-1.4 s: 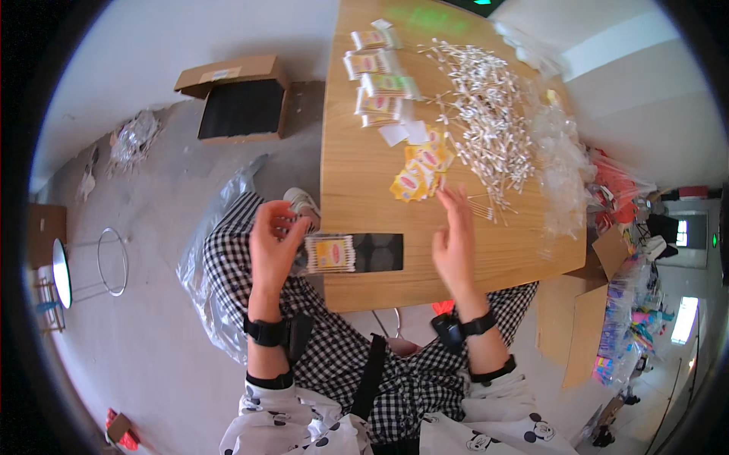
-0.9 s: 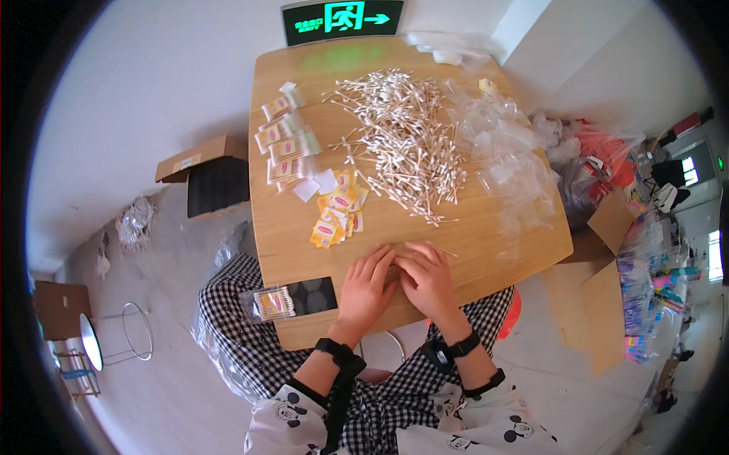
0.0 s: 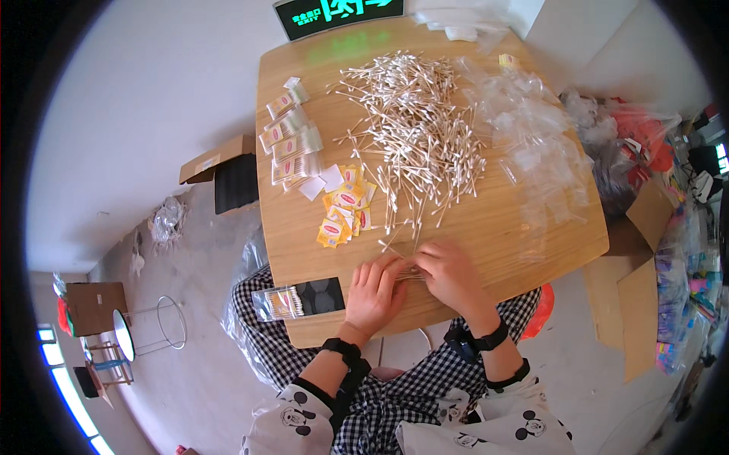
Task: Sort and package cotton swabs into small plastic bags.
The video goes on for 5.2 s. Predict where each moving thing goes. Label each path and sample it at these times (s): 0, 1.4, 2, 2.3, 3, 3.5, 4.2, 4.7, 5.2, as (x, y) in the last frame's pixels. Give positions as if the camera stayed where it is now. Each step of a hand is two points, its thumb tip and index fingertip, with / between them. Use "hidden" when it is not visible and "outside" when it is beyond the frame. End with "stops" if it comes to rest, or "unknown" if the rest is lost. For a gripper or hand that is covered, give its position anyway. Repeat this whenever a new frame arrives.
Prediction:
small bunch of cotton swabs: (408, 273) (410, 260) (403, 274) (406, 266) (405, 264) (409, 274) (409, 274) (409, 274) (381, 269)
left hand: (400, 284)/(401, 263) (402, 274)/(406, 255) (383, 293)/(389, 282) (399, 296)/(392, 258) (427, 284)/(397, 238) outside/(501, 454) (545, 440)/(587, 435) (374, 315)/(379, 288) (353, 276)/(350, 270)
right hand: (424, 269)/(416, 262) (418, 250)/(402, 234) (443, 238)/(437, 233) (427, 256)/(422, 243) (436, 247)/(432, 234) (438, 243)/(433, 231) (449, 238)/(443, 234) (426, 250)/(422, 238) (381, 264)/(385, 234)

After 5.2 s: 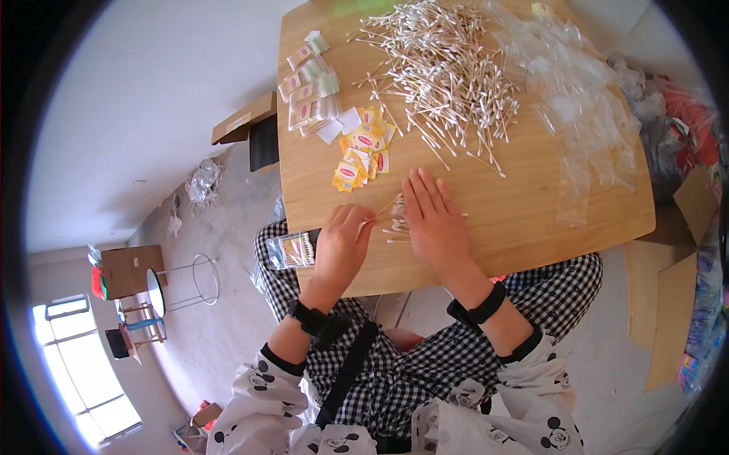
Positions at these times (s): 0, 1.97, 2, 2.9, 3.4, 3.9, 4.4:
small bunch of cotton swabs: (401, 218) (434, 216) (434, 217) (437, 220) (438, 229) (434, 228) (432, 228)
left hand: (372, 225)/(368, 217) (455, 245)/(422, 185) (455, 243)/(423, 182) (446, 249)/(424, 198) (446, 248)/(430, 200) (423, 245)/(419, 209) (431, 247)/(419, 206)
right hand: (403, 214)/(408, 181) (462, 229)/(462, 217) (464, 228)/(464, 217) (465, 203)/(460, 197) (468, 231)/(466, 220) (484, 227)/(486, 226) (453, 209)/(452, 204)

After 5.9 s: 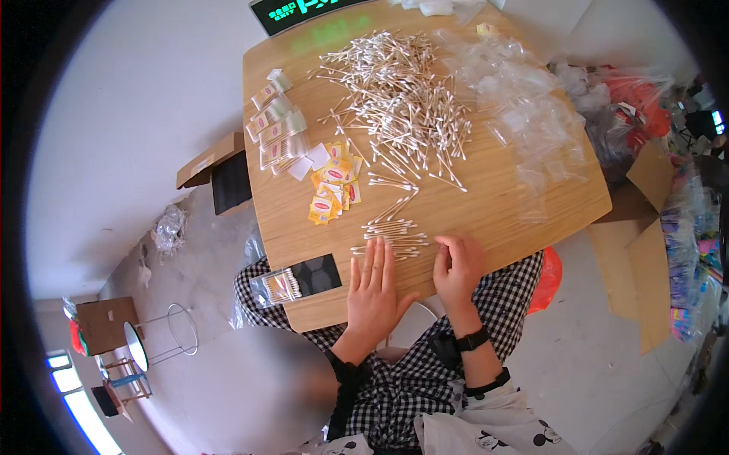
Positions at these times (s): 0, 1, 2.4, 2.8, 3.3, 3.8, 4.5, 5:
left hand: (414, 294)/(382, 244) (422, 282)/(394, 232) (361, 253)/(337, 224) (350, 249)/(334, 221) (360, 244)/(344, 212) (355, 263)/(341, 230) (345, 228)/(334, 200) (395, 260)/(353, 217)
right hand: (443, 249)/(440, 240) (433, 247)/(433, 237) (431, 239)/(435, 218) (432, 241)/(428, 214) (434, 232)/(425, 204) (452, 240)/(435, 210) (418, 214)/(420, 190) (449, 230)/(438, 204)

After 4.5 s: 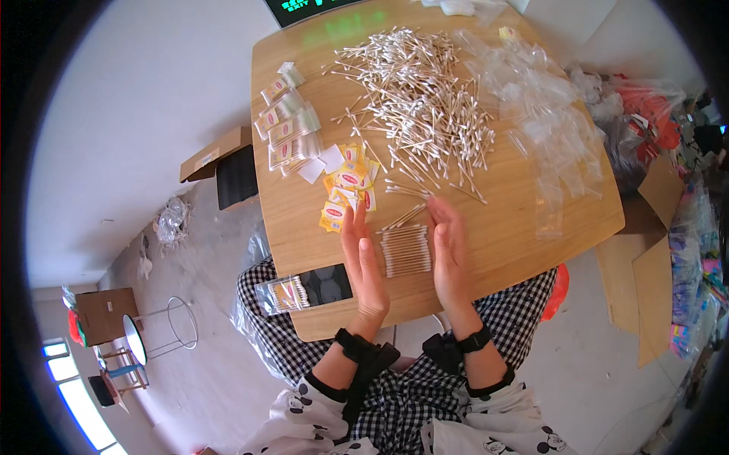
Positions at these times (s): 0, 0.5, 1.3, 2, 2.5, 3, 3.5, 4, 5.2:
small bunch of cotton swabs: (406, 250) (404, 262) (415, 259) stops
left hand: (360, 238)/(348, 205) (412, 274)/(368, 225) (439, 290)/(399, 238) stops
right hand: (436, 225)/(438, 198) (468, 243)/(456, 214) (447, 270)/(440, 275) (448, 269)/(439, 271) (448, 265)/(438, 265) (446, 261)/(436, 261) (446, 259)/(435, 255) (444, 253)/(433, 253) (448, 251)/(433, 246)

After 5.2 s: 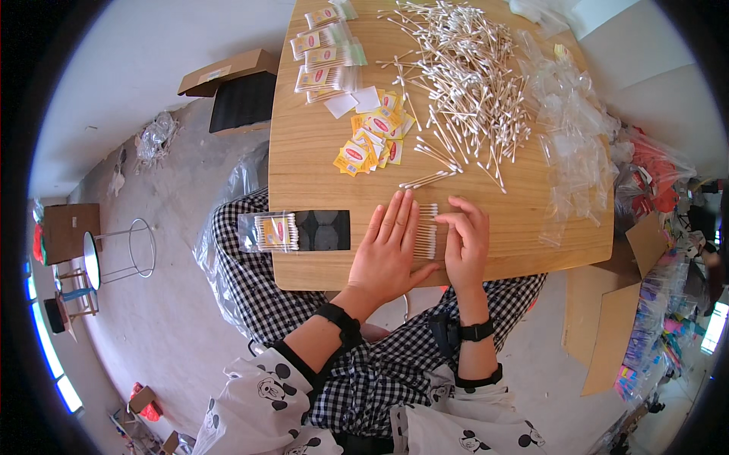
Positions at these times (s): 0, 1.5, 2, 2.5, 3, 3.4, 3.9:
small bunch of cotton swabs: (420, 231) (422, 240) stops
right hand: (453, 229)/(441, 220) (441, 226)/(443, 223) (424, 228)/(426, 219) (524, 272)/(525, 261) (560, 317)/(562, 308) (451, 253)/(444, 256) (447, 256)/(440, 259)

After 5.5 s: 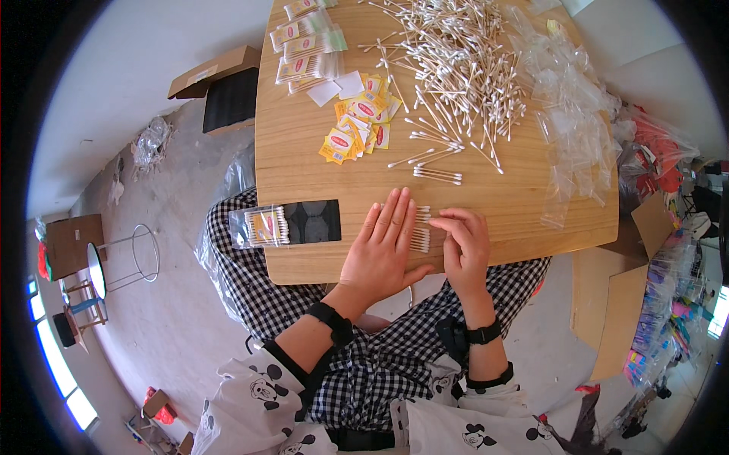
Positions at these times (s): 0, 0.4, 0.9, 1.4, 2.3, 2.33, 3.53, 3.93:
small bunch of cotton swabs: (415, 231) (416, 232) (405, 235) (392, 236) (399, 232) stops
right hand: (449, 237)/(435, 223) (449, 236)/(436, 225) (437, 212)/(453, 183) (409, 210)/(410, 166) (412, 227)/(409, 214) (409, 228)/(406, 216) (547, 291)/(550, 276) (495, 225)/(495, 214)

